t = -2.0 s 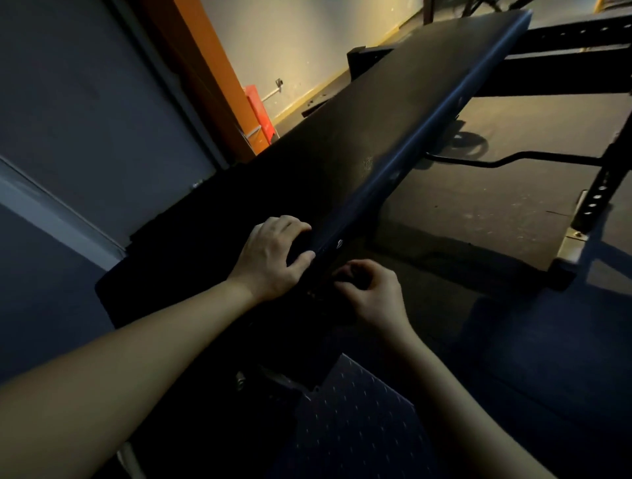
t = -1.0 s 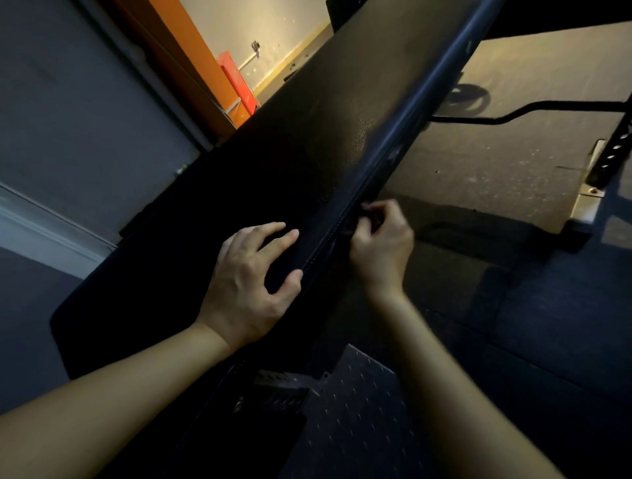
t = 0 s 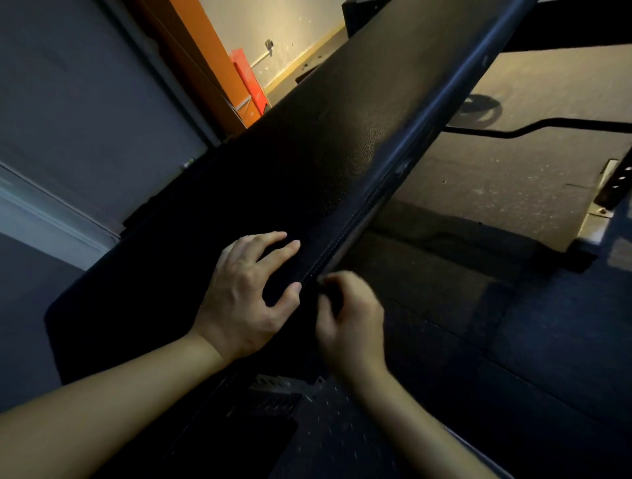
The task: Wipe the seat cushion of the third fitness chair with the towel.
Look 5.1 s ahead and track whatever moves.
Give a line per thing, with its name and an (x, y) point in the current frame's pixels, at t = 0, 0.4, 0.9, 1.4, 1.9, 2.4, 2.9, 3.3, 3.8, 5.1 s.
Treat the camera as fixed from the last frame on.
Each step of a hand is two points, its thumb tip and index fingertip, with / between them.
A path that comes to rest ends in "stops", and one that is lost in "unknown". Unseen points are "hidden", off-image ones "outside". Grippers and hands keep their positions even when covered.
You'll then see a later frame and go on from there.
dark red towel: (331, 292) (331, 277) (331, 282) (370, 228) (404, 178) (383, 203) (419, 158) (429, 148) (456, 116) (427, 147)
left hand: (297, 282)/(295, 245) (297, 281)/(296, 242) (297, 281)/(296, 242) (297, 280)/(296, 242) (297, 282)/(297, 243) (300, 279)/(295, 244) (360, 208)/(345, 179) stops
right hand: (326, 291)/(320, 280) (325, 276)/(321, 267) (327, 284)/(321, 275) (365, 229)/(363, 224) (396, 179)/(394, 174) (377, 207)/(378, 195) (413, 161)/(409, 155) (424, 150)/(419, 148) (449, 117)/(447, 111) (418, 147)/(414, 146)

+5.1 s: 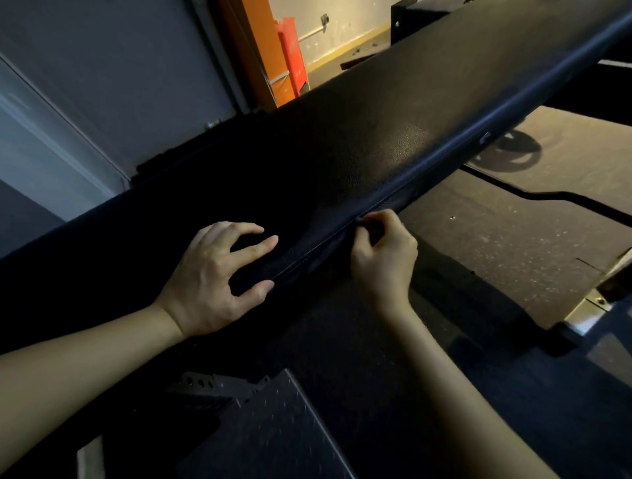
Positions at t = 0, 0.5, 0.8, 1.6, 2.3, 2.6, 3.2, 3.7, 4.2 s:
dark red towel: (371, 229) (307, 285) (356, 254) (398, 207) (278, 305) (305, 333) (284, 300) (256, 311) (284, 295)
left hand: (270, 280)/(273, 240) (266, 276)/(272, 240) (265, 278)/(272, 242) (267, 277)/(272, 241) (246, 261)/(273, 241) (244, 259)/(274, 241) stops
right hand: (363, 227)/(359, 224) (292, 282)/(293, 276) (343, 245)/(346, 244) (387, 219)/(397, 207) (266, 321)/(271, 307) (304, 343)/(316, 330) (283, 305)/(281, 303) (257, 312)/(257, 310) (267, 285)/(284, 284)

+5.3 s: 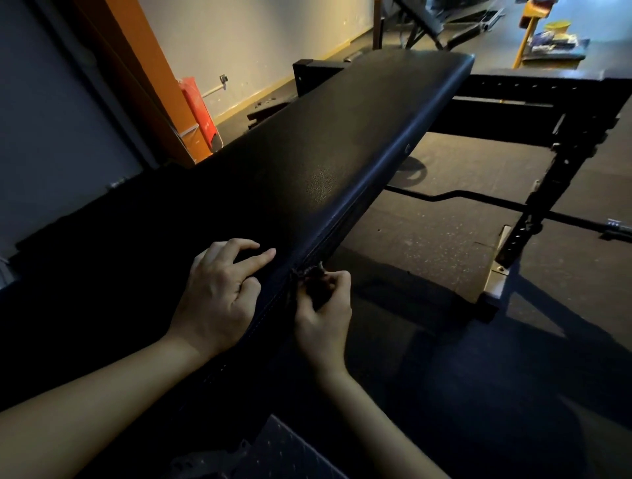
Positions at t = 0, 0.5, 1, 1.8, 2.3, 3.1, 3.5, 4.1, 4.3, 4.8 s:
dark red towel: (314, 282) (389, 169) (418, 209) (416, 175) (411, 147) (419, 139) (417, 141) (413, 148) (428, 133) (438, 122)
left hand: (250, 274)/(272, 251) (263, 276)/(272, 253) (367, 199)/(356, 187) (375, 176)/(367, 161) (405, 124)/(395, 118) stops
right hand: (306, 285)/(314, 280) (381, 165)/(390, 164) (421, 219)/(422, 200) (420, 165)/(413, 153) (414, 142)/(417, 139) (425, 131)/(424, 133) (419, 138)/(421, 135) (411, 144)/(411, 144) (428, 132)/(429, 130) (440, 117)/(442, 117)

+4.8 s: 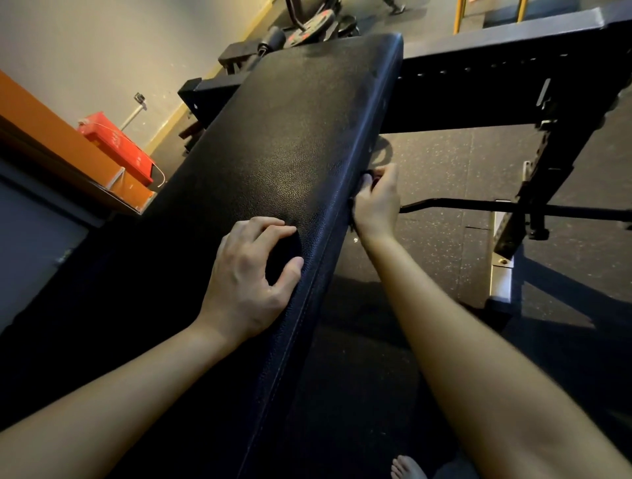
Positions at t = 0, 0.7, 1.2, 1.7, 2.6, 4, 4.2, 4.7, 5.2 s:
dark red towel: (367, 187) (325, 292) (322, 297) (383, 181) (328, 305) (328, 291) (365, 234) (373, 250) (393, 153)
left hand: (298, 256)/(293, 234) (299, 257)/(292, 234) (298, 258)/(292, 235) (297, 257)/(293, 234) (296, 258)/(292, 235) (288, 255)/(291, 236) (291, 256)/(292, 236) (291, 236)/(293, 227) (365, 122)/(356, 112)
right hand: (369, 178)/(371, 177) (320, 280)/(320, 278) (316, 289)/(314, 283) (392, 172)/(409, 168) (318, 311)/(333, 306) (327, 303)/(333, 286) (365, 231)/(370, 221) (371, 260)/(372, 229) (401, 141)/(396, 124)

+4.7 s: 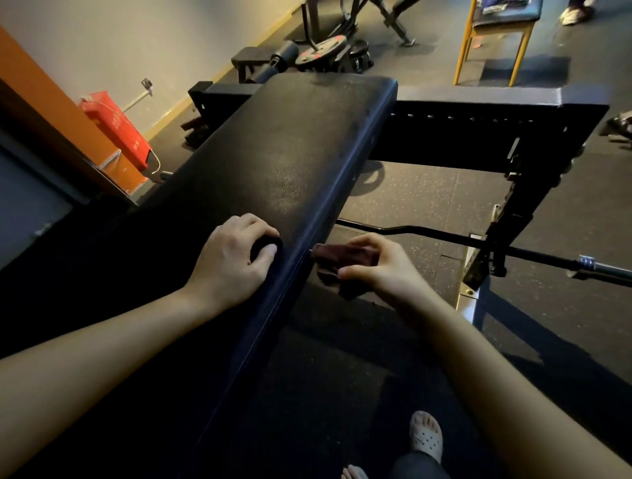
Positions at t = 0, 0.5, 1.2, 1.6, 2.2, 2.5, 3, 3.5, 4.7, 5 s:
dark red towel: (342, 266) (373, 183) (380, 135) (371, 148) (381, 128) (368, 160) (374, 142) (379, 131) (397, 99) (427, 102)
left hand: (273, 244)/(276, 236) (352, 154)/(347, 143) (351, 146)/(351, 135) stops
right hand: (338, 274)/(343, 247) (381, 174)/(378, 160) (384, 129)/(384, 124) (376, 140)/(373, 133) (387, 125)/(385, 121) (366, 154)/(364, 148) (377, 137)/(375, 131) (384, 127)/(381, 122) (403, 96)/(402, 94) (436, 92)/(448, 89)

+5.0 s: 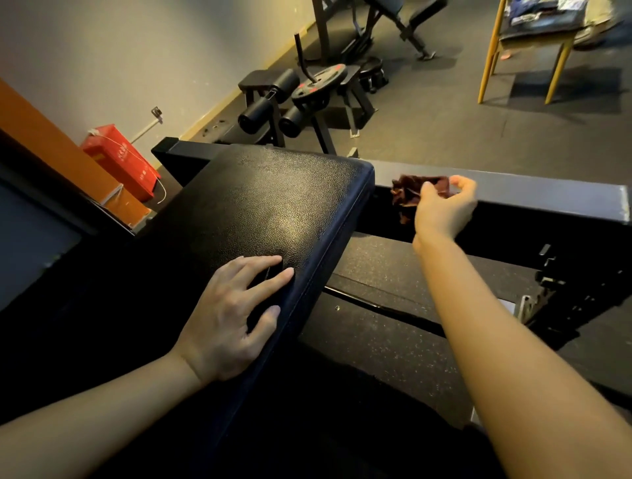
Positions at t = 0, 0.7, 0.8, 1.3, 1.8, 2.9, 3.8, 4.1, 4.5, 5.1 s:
dark red towel: (415, 195) (316, 329) (327, 334) (323, 322) (359, 221) (371, 155) (243, 140) (268, 142) (314, 145) (409, 152)
left hand: (278, 305)/(292, 271) (276, 307)/(291, 273) (276, 307)/(291, 273) (278, 305)/(289, 272) (283, 297)/(288, 267) (315, 178)/(311, 172) (321, 157)/(275, 160) (323, 155)/(276, 156) (324, 156)/(276, 159) (336, 157)/(306, 147)
right hand: (427, 184)/(445, 179) (310, 345)/(313, 328) (326, 338)/(327, 321) (324, 327)/(323, 309) (356, 221)/(363, 215) (369, 160)/(360, 145) (248, 143)/(243, 137) (268, 143)/(260, 137) (315, 147)/(306, 142) (409, 144)/(395, 146)

